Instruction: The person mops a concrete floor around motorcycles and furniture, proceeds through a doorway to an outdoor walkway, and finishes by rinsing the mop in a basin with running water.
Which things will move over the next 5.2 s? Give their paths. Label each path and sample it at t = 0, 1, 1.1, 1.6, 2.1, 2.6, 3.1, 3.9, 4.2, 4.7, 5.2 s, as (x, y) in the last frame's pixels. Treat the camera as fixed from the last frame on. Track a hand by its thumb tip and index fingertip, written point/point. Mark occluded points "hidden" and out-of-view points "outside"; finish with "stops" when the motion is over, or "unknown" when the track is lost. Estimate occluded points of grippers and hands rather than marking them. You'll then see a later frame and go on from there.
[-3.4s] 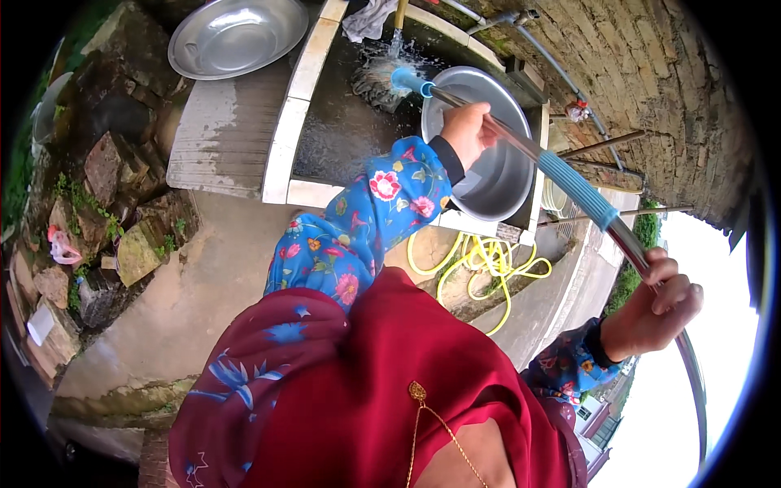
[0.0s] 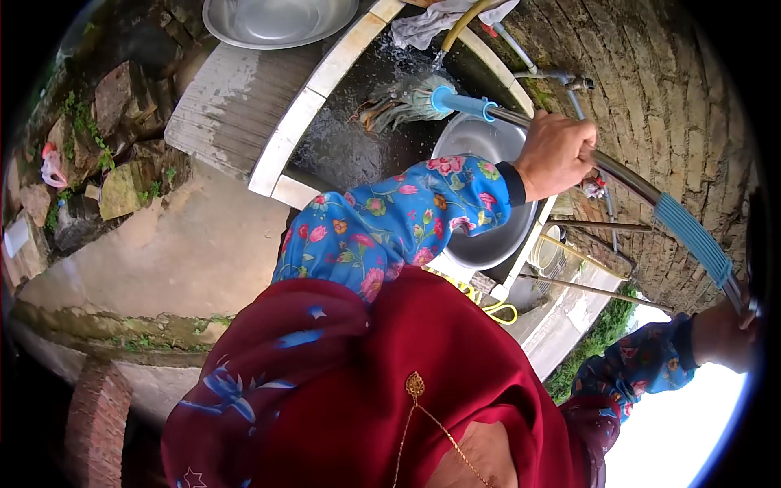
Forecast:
twist mop with steel pole and blue grips: (647, 193) (643, 210) (569, 163) (653, 229) (657, 230) (615, 205) (550, 179) (629, 219) (594, 206) (655, 232) (659, 225)
left hand: (585, 155)/(583, 149) (588, 181)/(581, 163) (506, 148)/(502, 137) (591, 186)/(587, 168) (605, 188)/(606, 177) (553, 158)/(542, 150) (494, 138)/(484, 137) (583, 184)/(576, 168) (534, 167)/(526, 157) (612, 197)/(606, 170) (611, 194)/(604, 174)

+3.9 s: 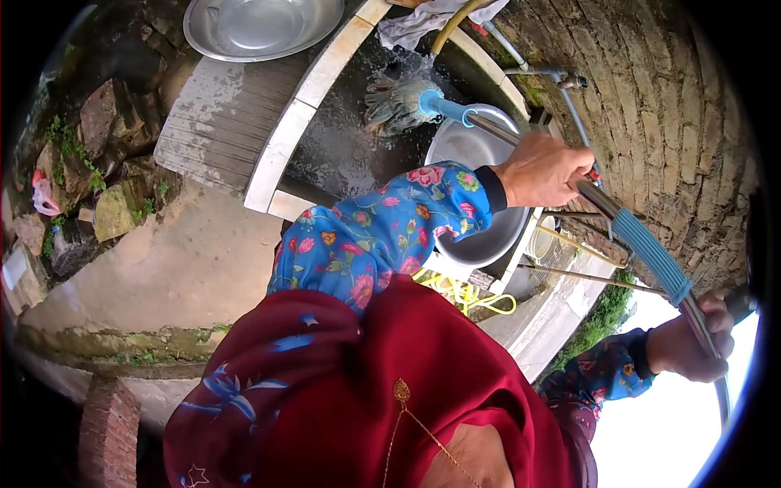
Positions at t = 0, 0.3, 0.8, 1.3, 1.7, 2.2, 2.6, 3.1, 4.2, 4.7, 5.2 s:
twist mop with steel pole and blue grips: (622, 224) (587, 212) (648, 236) (651, 229) (554, 186) (545, 195) (613, 253) (540, 232) (562, 213) (586, 186) (572, 177)
left hand: (576, 189)/(569, 174) (526, 171)/(519, 162) (605, 201)/(599, 176) (604, 198)/(597, 180) (505, 150)/(486, 144) (503, 163)/(493, 154) (562, 215)/(566, 199) (407, 113)/(411, 119) (481, 96)/(484, 105) (477, 82)/(486, 89) (458, 71)/(456, 79)
right hand: (720, 353)/(704, 336) (680, 288)/(656, 292) (722, 374)/(711, 374) unknown

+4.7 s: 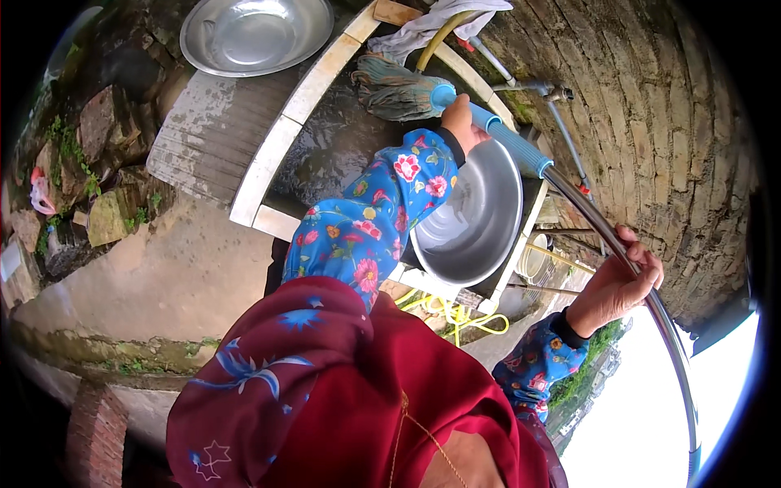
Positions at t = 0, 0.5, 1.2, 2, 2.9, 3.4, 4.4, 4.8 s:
twist mop with steel pole and blue grips: (571, 193) (556, 185) (553, 212) (508, 270) (425, 307) (427, 353) (379, 365) (360, 377)
left hand: (460, 93)/(469, 101) (442, 84)/(440, 92) (457, 102)/(457, 108) (454, 149)/(456, 155) (428, 234)/(423, 236) (423, 293)/(419, 293) (373, 307)/(366, 300) (341, 321)/(342, 318)
right hand: (657, 270)/(645, 257) (657, 278)/(642, 263) (610, 286)/(611, 250) (547, 373)/(557, 357) (435, 406)/(428, 409) (436, 410)/(436, 407) (395, 416)/(394, 414) (376, 431)/(372, 430)

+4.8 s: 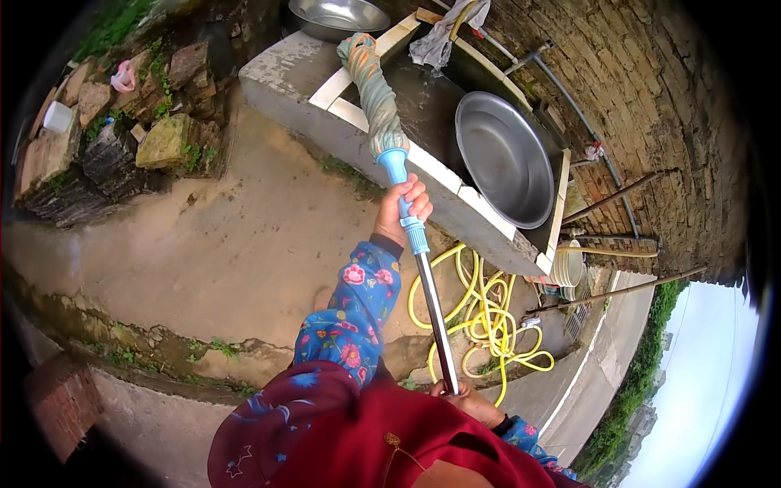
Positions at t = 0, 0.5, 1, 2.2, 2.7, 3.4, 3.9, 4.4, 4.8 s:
twist mop with steel pole and blue grips: (427, 274) (428, 276) (402, 275) (402, 275) (398, 276) (415, 277) (513, 265) (485, 280) (456, 287)
left hand: (409, 185)/(409, 186) (406, 189)/(400, 186) (397, 192)/(383, 195) (390, 180)/(367, 173) (383, 184)/(374, 187) (406, 182)/(400, 182) (462, 159)/(456, 158) (444, 174)/(425, 173) (428, 182)/(416, 188)
right hand: (439, 400)/(434, 397) (439, 378)/(439, 377) (410, 366)/(414, 363) (418, 350)/(420, 348) (422, 358)/(423, 353) (426, 378)/(426, 378) (557, 365)/(560, 358) (518, 378)/(522, 374) (484, 377)/(487, 375)

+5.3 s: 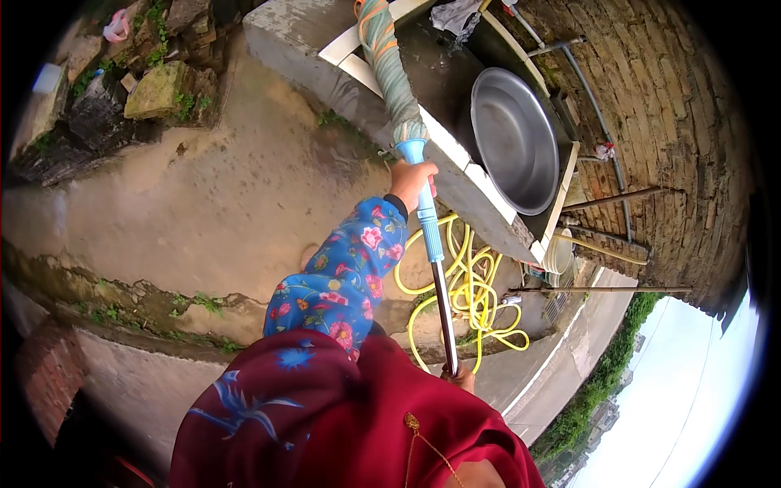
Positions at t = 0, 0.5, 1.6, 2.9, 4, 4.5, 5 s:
twist mop with steel pole and blue grips: (439, 276) (437, 278) (318, 321) (247, 254) (98, 213) (34, 240) (26, 228)
left hand: (436, 168)/(430, 172) (434, 170)/(428, 168) (208, 279)/(204, 275) (185, 228)/(187, 233) (90, 229)/(95, 226) (45, 269)/(45, 262) (37, 249)/(41, 249)
right hand: (444, 371)/(446, 369) (436, 379)/(441, 380) (429, 355)/(428, 354) outside (74, 224)/(80, 224) (17, 246)/(22, 252) unknown

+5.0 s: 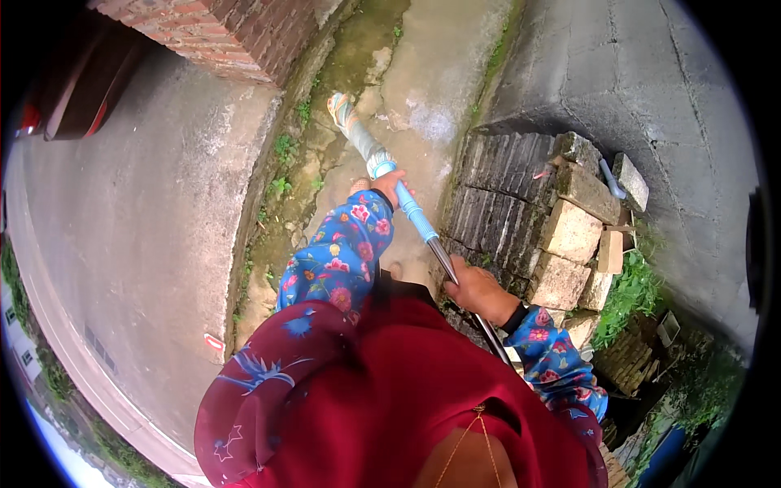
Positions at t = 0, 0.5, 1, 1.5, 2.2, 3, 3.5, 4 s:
twist mop with steel pole and blue grips: (439, 251) (479, 207) (471, 70) outside outside hidden hidden hidden
left hand: (404, 172)/(400, 175) (440, 125)/(437, 128) (435, 9)/(430, 11) outside outside outside unknown
right hand: (455, 285)/(458, 268) (498, 254)/(508, 255) (487, 116)/(490, 121) outside outside unknown

